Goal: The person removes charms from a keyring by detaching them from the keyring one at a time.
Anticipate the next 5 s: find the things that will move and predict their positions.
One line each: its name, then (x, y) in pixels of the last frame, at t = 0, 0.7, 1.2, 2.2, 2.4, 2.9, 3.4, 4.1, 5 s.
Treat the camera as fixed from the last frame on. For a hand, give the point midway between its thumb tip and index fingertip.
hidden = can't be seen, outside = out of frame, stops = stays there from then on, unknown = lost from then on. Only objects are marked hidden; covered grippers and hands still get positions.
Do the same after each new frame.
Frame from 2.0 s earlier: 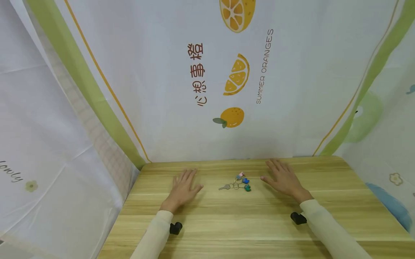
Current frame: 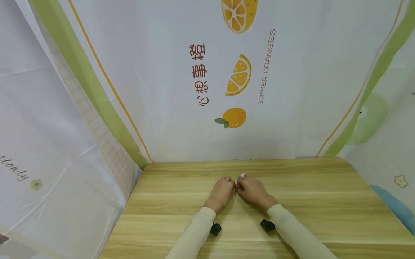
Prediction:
left hand: (231, 191) (230, 190) (228, 188) (232, 182) stops
right hand: (236, 189) (235, 189) (235, 184) (234, 181) (234, 180) (231, 179) (233, 182) stops

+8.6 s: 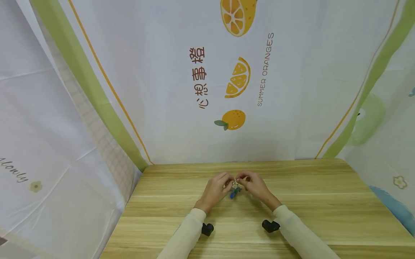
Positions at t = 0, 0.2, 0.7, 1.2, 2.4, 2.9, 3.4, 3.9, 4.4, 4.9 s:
green charm: (237, 190) (238, 190) (237, 191) (237, 191) (237, 192) (236, 190) (235, 190) (235, 189) (240, 184) (244, 182)
right hand: (233, 180) (233, 180) (232, 181) (233, 181) (232, 181) (234, 180) (232, 181) (233, 180) (240, 175) (244, 174)

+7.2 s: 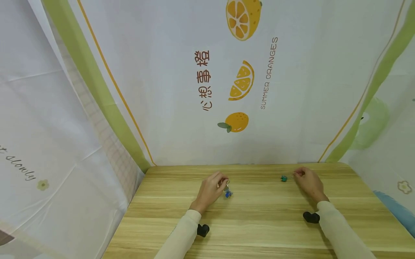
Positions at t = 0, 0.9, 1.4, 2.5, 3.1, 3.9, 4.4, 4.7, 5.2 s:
blue charm: (228, 194) (229, 195) (230, 195) (231, 195) (235, 191) stops
right hand: (292, 174) (287, 175) (255, 174) (229, 186) (233, 184) stops

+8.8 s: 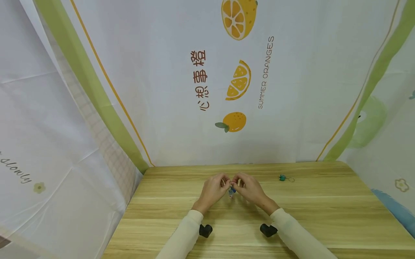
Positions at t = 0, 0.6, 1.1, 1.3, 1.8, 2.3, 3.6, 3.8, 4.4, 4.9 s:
right hand: (229, 185) (229, 185) (230, 185) (231, 185) (230, 185) (230, 185) (229, 186) (230, 186) (232, 183) (238, 180)

